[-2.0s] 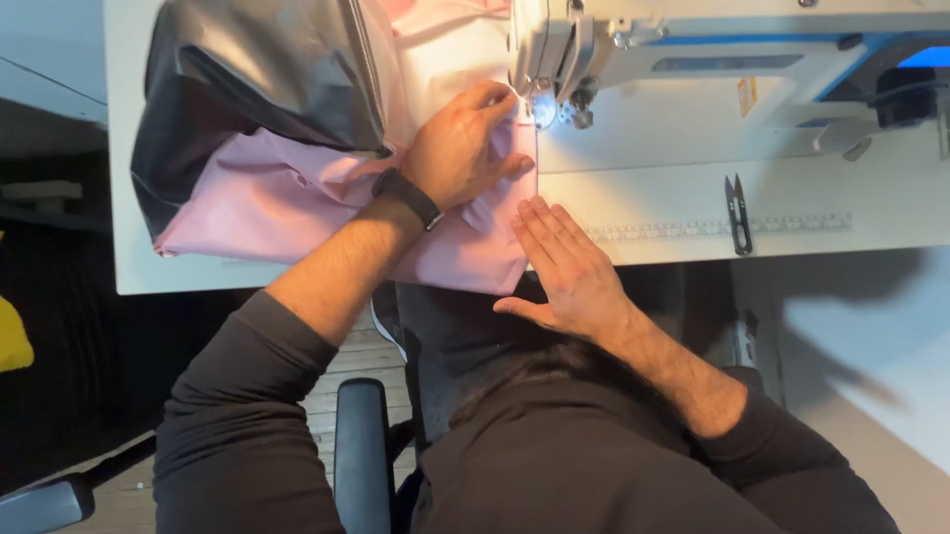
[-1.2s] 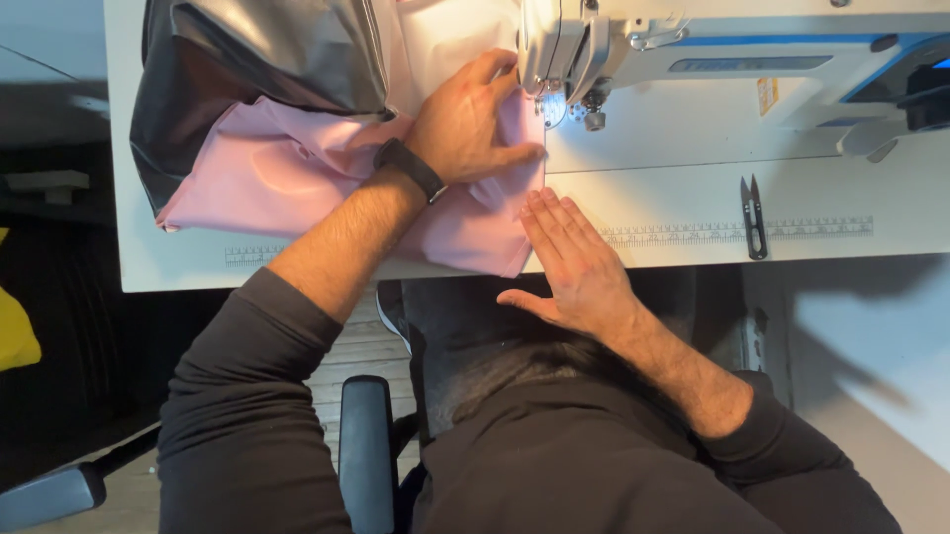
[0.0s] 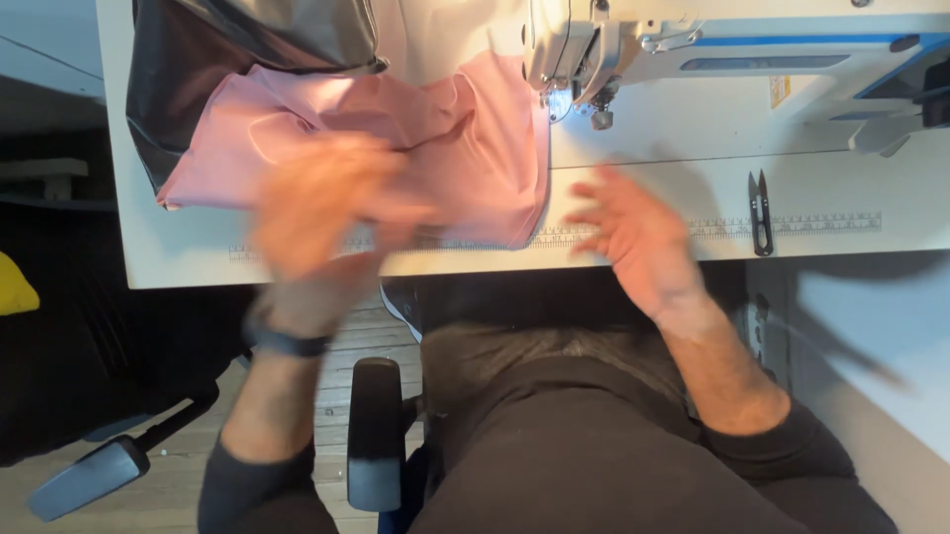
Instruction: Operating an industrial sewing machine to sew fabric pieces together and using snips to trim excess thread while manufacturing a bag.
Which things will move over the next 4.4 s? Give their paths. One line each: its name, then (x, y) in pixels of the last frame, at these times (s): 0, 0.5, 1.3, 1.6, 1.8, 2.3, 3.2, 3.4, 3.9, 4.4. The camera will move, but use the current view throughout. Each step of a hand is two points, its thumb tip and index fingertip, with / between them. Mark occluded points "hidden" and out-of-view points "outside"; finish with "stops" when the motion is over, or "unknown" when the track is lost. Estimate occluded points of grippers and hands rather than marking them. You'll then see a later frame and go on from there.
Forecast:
pink and dark gray fabric bag: (349, 96) (344, 120) (391, 181) (409, 183) (365, 226) (339, 244) (349, 238) (355, 224) (358, 202) (348, 204)
left hand: (412, 203)/(388, 171) (185, 178)/(135, 147) (198, 292)/(89, 194) unknown
right hand: (624, 191)/(596, 169) (502, 254)/(496, 236) (536, 251)/(517, 254) (491, 312)/(477, 329) (480, 324)/(472, 338) (528, 300)/(505, 321) (540, 306)/(534, 321) (537, 307)/(532, 320) (549, 276)/(540, 292) (552, 282)/(556, 295)

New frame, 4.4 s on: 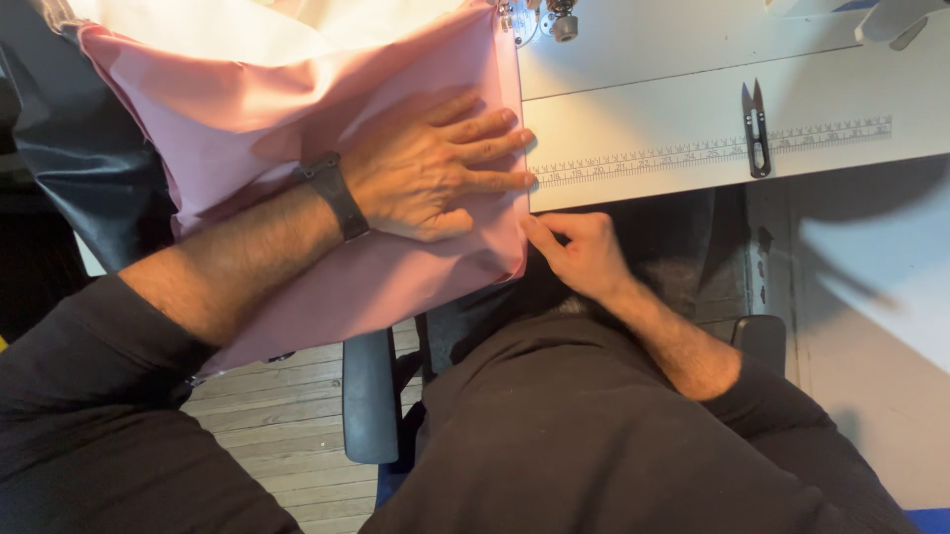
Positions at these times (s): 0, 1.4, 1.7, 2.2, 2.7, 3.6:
pink and dark gray fabric bag: (282, 148) (275, 142) (278, 138) (279, 136) (281, 129) (270, 97)
left hand: (459, 213)/(532, 172) (504, 172)/(504, 75) (505, 143)/(504, 77) (503, 139)/(503, 80) (502, 127)/(503, 69) (497, 92)/(477, 20)
right hand: (530, 224)/(535, 238) (534, 221)/(524, 219) (530, 228)/(524, 222) (529, 232)/(522, 223) (532, 227)/(521, 213) (535, 216)/(518, 175)

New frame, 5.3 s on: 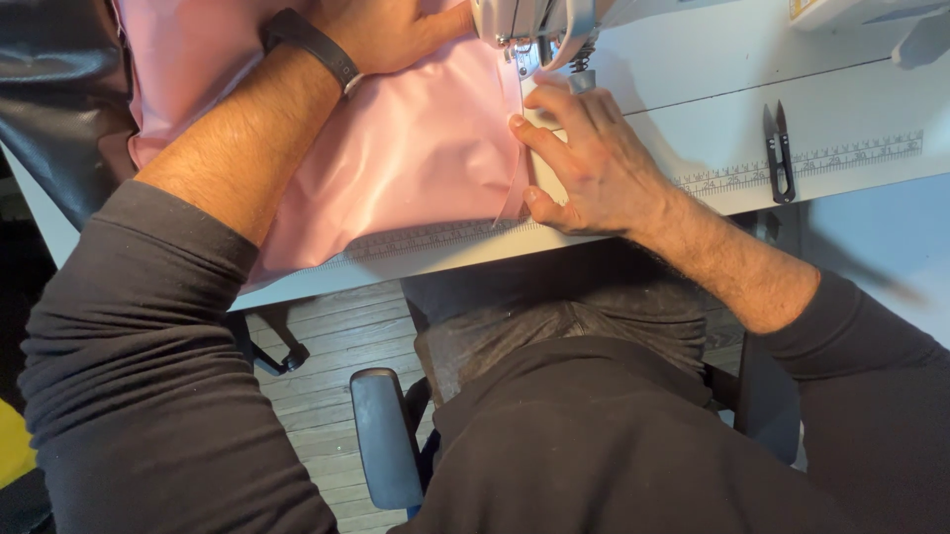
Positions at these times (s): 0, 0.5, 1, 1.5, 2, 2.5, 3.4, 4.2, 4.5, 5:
pink and dark gray fabric bag: (297, 111) (312, 94) (299, 87) (265, 116) (246, 50) (219, 118) (400, 257) (309, 193) (283, 216) (272, 227)
right hand: (528, 194)/(522, 123) (528, 174)/(519, 95) (537, 150)/(538, 89) (532, 188)/(523, 157) (504, 173)/(498, 143) (536, 135)/(521, 115) (511, 284)/(481, 287) (517, 287)/(514, 296) (521, 296)/(503, 289) (565, 213)/(550, 194)

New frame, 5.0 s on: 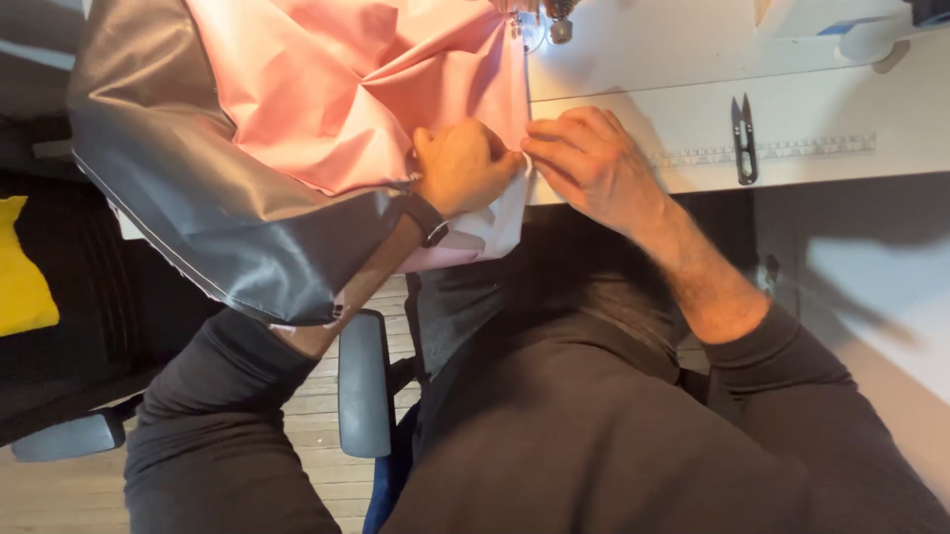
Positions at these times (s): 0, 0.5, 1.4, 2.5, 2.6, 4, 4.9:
pink and dark gray fabric bag: (297, 133) (302, 153) (288, 134) (277, 147) (281, 142) (282, 142) (275, 132)
left hand: (518, 159)/(500, 167) (496, 106)/(490, 63) (489, 121)/(507, 74) (497, 177)/(519, 120) (498, 177)/(520, 119) (496, 122)/(508, 73) (497, 119)/(507, 75)
right hand: (547, 159)/(534, 136) (541, 160)/(523, 146) (540, 174)/(514, 146) (543, 195)/(517, 151) (545, 194)/(518, 150) (545, 193)/(524, 145) (542, 195)/(519, 139)

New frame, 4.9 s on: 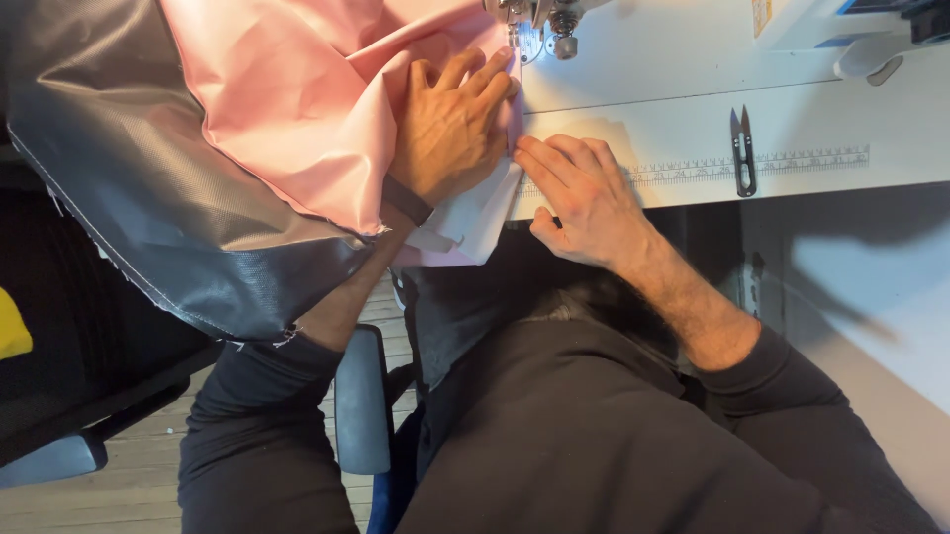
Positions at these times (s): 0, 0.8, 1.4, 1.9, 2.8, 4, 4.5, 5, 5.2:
pink and dark gray fabric bag: (267, 151) (266, 123) (264, 107) (266, 84) (264, 68) (382, 96) (298, 139) (281, 163) (285, 163)
left hand: (497, 133)/(508, 88) (490, 101)/(497, 31) (493, 83)/(495, 38) (492, 62)/(485, 11) (474, 98)/(478, 41) outside/(183, 29) (13, 169)/outside (538, 357)/(556, 316) (473, 202)/(461, 186)
right hand: (545, 211)/(522, 155) (538, 193)/(522, 132) (535, 175)/(523, 110) (534, 154)/(522, 85) (535, 140)/(530, 109) (540, 177)/(515, 200) (520, 214)/(500, 218) (515, 228)/(495, 227) (525, 229)/(512, 233)

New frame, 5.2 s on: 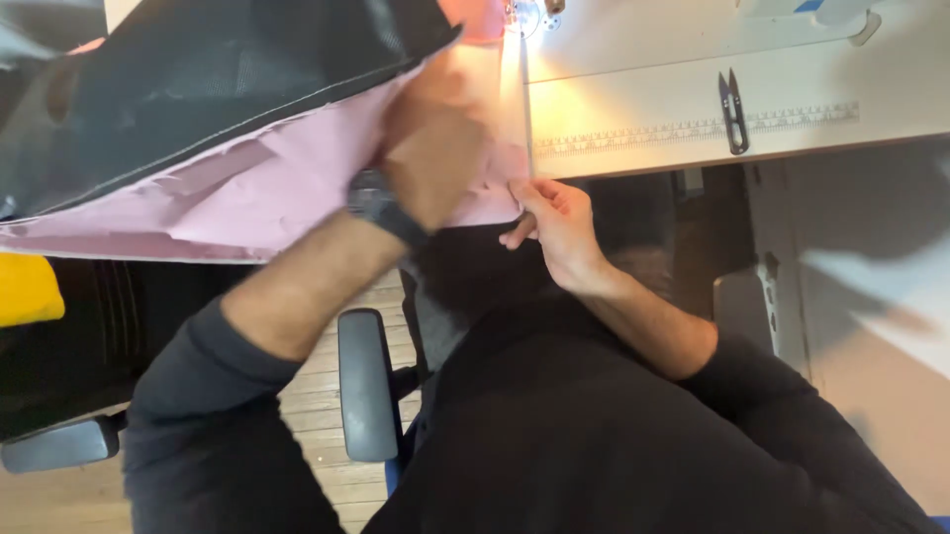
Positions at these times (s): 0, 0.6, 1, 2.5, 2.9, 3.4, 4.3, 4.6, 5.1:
pink and dark gray fabric bag: (289, 119) (330, 133) (324, 124) (317, 110) (327, 114) (330, 113) (320, 117) (316, 110) (320, 107)
left hand: (465, 158)/(455, 146) (484, 149)/(481, 143) (498, 144)/(480, 171) (452, 148)/(450, 145) (447, 166)/(447, 149) (452, 174)/(449, 159) (510, 133)/(507, 39) (511, 105)/(507, 26) (511, 109)/(505, 33)
right hand: (517, 187)/(505, 195) (514, 192)/(502, 202) (512, 184)/(507, 203) (502, 130)/(504, 148) (512, 136)/(515, 136) (515, 145)/(520, 115) (527, 185)/(510, 137) (526, 192)/(513, 136) (515, 193)/(510, 129)

